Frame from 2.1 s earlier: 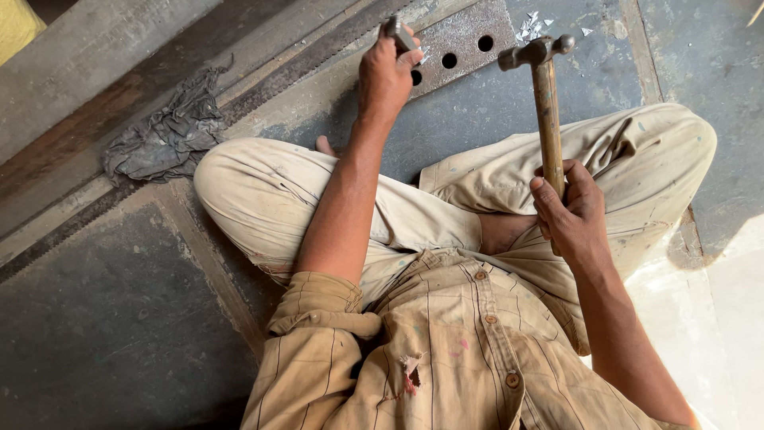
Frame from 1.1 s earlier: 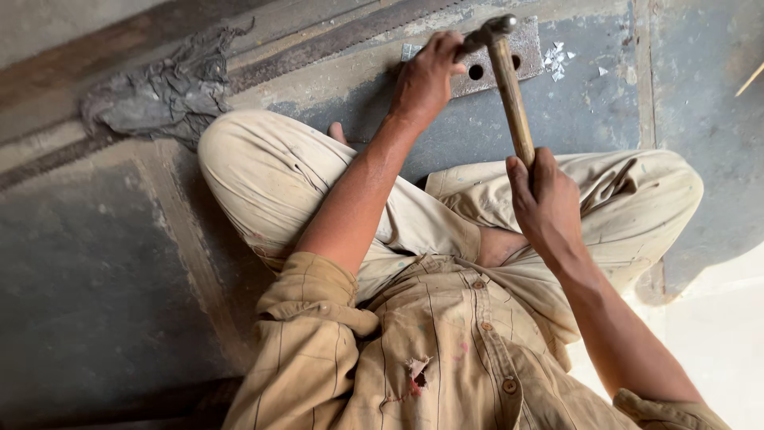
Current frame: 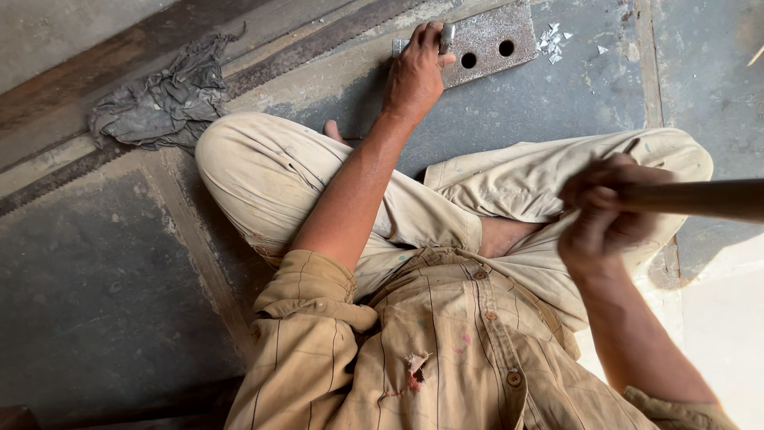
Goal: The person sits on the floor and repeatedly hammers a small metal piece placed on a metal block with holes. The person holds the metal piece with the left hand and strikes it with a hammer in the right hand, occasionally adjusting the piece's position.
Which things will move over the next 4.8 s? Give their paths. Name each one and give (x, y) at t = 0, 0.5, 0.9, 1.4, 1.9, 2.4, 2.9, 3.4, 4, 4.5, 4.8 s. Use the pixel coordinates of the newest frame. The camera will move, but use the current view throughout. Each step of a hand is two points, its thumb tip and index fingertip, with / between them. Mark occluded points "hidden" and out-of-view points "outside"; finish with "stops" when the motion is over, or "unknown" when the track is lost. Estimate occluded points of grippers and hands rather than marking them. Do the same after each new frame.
ball-peen hammer with wooden handle: (710, 199) (544, 111) (576, 96) (503, 100) (506, 167) (473, 189) (481, 183) stops
short steel chisel: (446, 37) (417, 26) (426, 34) (443, 36) (416, 32) (416, 37) (411, 36) (418, 31) (416, 31) (396, 22) (379, 27)
small scored silver metal strip: (400, 48) (440, 53) (421, 50) (398, 47) hidden hidden hidden hidden hidden (432, 55) (426, 54)
left hand: (444, 55)/(440, 30) (440, 35)/(428, 22) (444, 47)/(435, 33) (442, 53)/(439, 24) (439, 38)/(427, 30) (432, 46)/(424, 31) (428, 42)/(416, 29) (435, 32)/(419, 24) (432, 33)/(418, 24) (412, 25)/(407, 17) (417, 43)/(381, 36)
right hand: (590, 174)/(588, 171) (535, 164)/(539, 186) (560, 168)/(561, 187) (514, 153)/(528, 172) (508, 207)/(503, 224) (474, 212)/(484, 236) (742, 51)/(756, 51) outside outside (633, 23)/(622, 35) (524, 120)/(528, 116)

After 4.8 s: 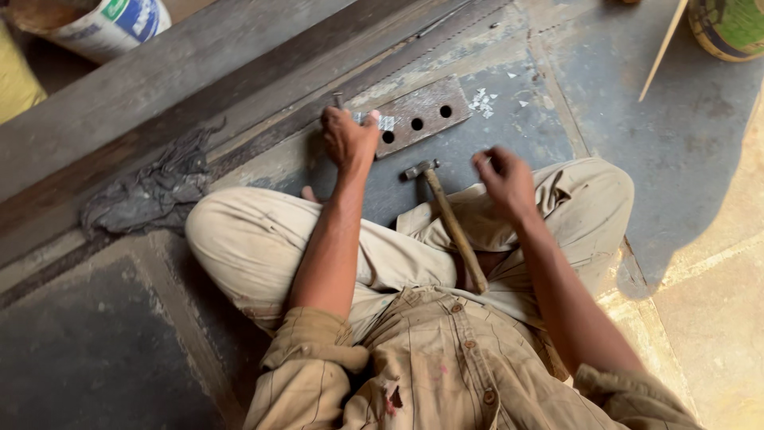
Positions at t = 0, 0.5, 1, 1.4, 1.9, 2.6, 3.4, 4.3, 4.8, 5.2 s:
ball-peen hammer with wooden handle: (450, 221) (436, 219) (450, 168) (439, 150) (429, 162) (491, 170) (543, 160) (465, 141) (490, 147) (443, 143)
short steel chisel: (339, 105) (342, 104) (342, 103) (344, 102) (327, 91) (375, 101) (399, 106) (374, 105) (392, 114) (398, 115)
small scored silver metal strip: (382, 122) (382, 121) (383, 121) (386, 121) (379, 120) (392, 122) (361, 120) (391, 125) (361, 120) (361, 121)
left hand: (373, 114)/(342, 112) (379, 116)/(346, 114) (377, 115)/(348, 113) (379, 115)/(350, 113) (351, 97)/(334, 99) (395, 107)/(381, 95) (406, 118)/(395, 94) (393, 107)/(383, 102) (407, 117)/(392, 105) (408, 120)/(396, 100)
right hand: (473, 163)/(477, 160) (435, 254)/(457, 227) (446, 218)/(457, 199) (438, 194)/(450, 164) (434, 198)/(443, 167) (474, 211)/(477, 195) (494, 200)/(502, 178) (472, 191)/(479, 170) (491, 198)/(498, 176) (467, 190)/(475, 165)

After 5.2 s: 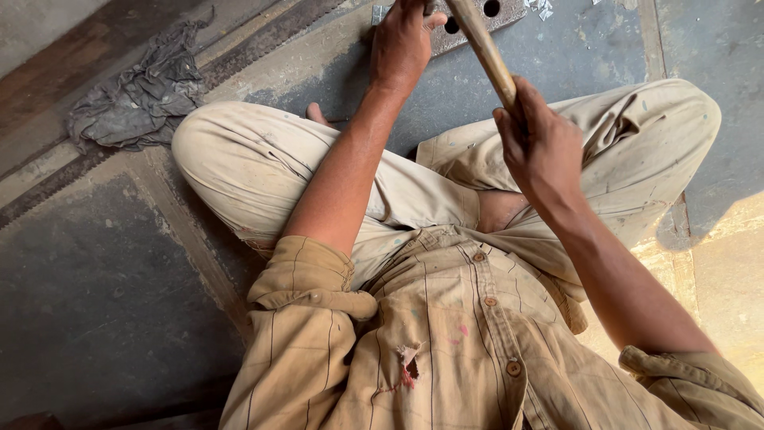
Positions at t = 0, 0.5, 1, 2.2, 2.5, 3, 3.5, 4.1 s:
ball-peen hammer with wooden handle: (483, 48) (488, 47) (498, 107) (474, 175) stops
small scored silver metal strip: (380, 14) (378, 14) (415, 22) hidden hidden hidden hidden hidden
rusty metal block with holes: (460, 14) (460, 14) (460, 14) (455, 19) (427, 26) (426, 22) (458, 15) (456, 11)
left hand: (440, 14)/outside (437, 12)/outside outside (431, 57)/(417, 27) (421, 45)/(405, 31) (421, 42)/(406, 32) (431, 62)/(427, 24) (435, 61)/(428, 33)
right hand: (506, 114)/(521, 81) (502, 115)/(520, 76) (504, 155)/(499, 150) (470, 106)/(475, 90) (450, 94)/(462, 50) (482, 47)/(514, 12) (489, 116)/(507, 81) (485, 125)/(493, 102)

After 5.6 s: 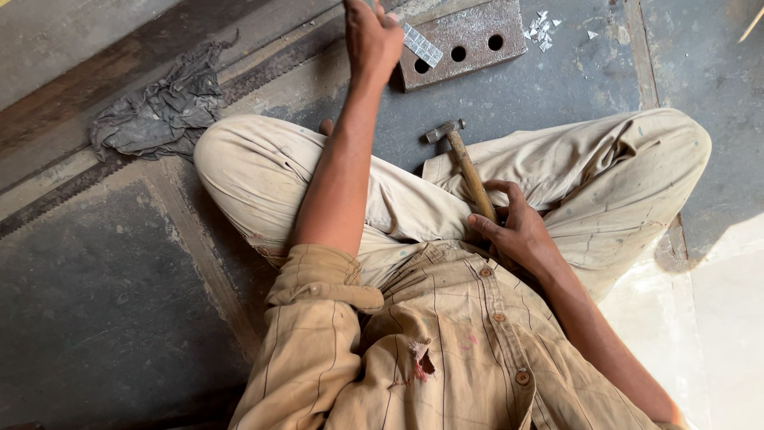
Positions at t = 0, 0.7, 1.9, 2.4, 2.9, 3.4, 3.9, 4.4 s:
ball-peen hammer with wooden handle: (473, 182) (476, 186) (551, 113) (736, 193) (531, 93) (555, 111) (585, 126) (544, 124)
short steel chisel: hidden (432, 24) (429, 15) (445, 24) (416, 13) (433, 23) (453, 26) (428, 28)
small scored silver metal strip: (419, 44) (437, 57) (438, 46) (409, 24) (436, 44) (437, 50) (408, 26) (437, 47)
left hand: (388, 19)/outside (448, 34)/(437, 17) (448, 27)/(436, 20) (455, 38)/(437, 18) (439, 22)/(431, 23) (450, 36)/(434, 32) (462, 42)/(444, 25) (442, 30)/(435, 26)
right hand: (470, 217)/(489, 189) (471, 211)/(489, 202) (536, 173)/(535, 180) (628, 162)/(619, 157) (524, 151)/(528, 173) (547, 179)/(545, 197) (555, 143)/(561, 154) (532, 186)/(532, 202)

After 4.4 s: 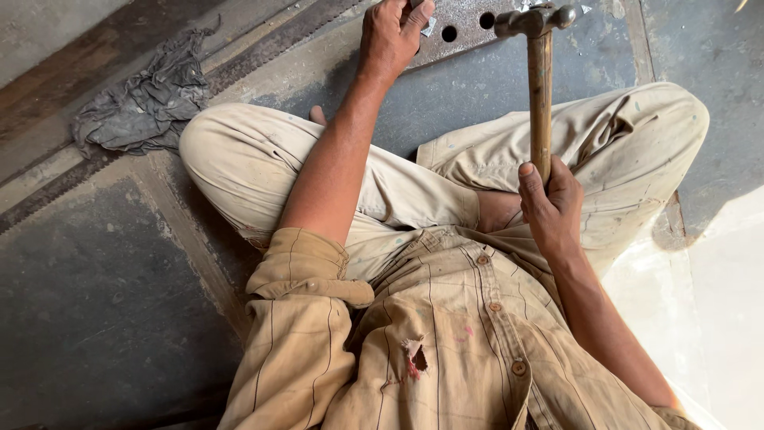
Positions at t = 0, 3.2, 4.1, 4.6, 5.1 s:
ball-peen hammer with wooden handle: (540, 102) (575, 78) (531, 112) (571, 83) (491, 67)
right hand: (528, 166)/(529, 183) (557, 153)/(551, 172) (519, 165)/(517, 186) (550, 152)/(539, 168) (498, 122)/(515, 145)

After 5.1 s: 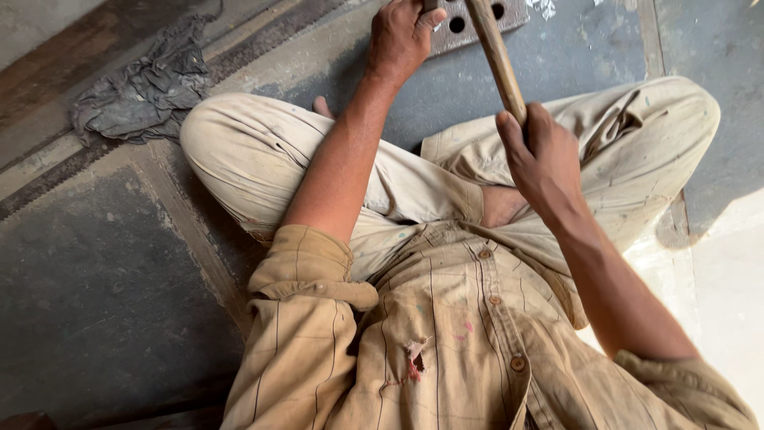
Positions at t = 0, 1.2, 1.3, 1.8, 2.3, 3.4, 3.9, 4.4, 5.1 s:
ball-peen hammer with wooden handle: (498, 60) (528, 78) (534, 97) (649, 77) (534, 86) (519, 30) (465, 170) (469, 174) (469, 174)
short steel chisel: (430, 5) outside outside (441, 2) outside outside outside outside outside
small scored silver metal strip: hidden (435, 17) (433, 17) outside (434, 8) outside (435, 9) (431, 7) (426, 7)
left hand: (445, 11)/(430, 7) outside/(422, 7) outside/(420, 7) (449, 14)/outside outside/(417, 7) (442, 10)/(426, 9) outside/(417, 3) outside outside
right hand: (504, 116)/(521, 140) (517, 136)/(517, 156) (521, 144)/(520, 163) (562, 130)/(554, 129) (512, 127)/(512, 146) (512, 92)/(523, 114) (481, 153)/(491, 168) (587, 36)/(598, 27) outside/(584, 2)

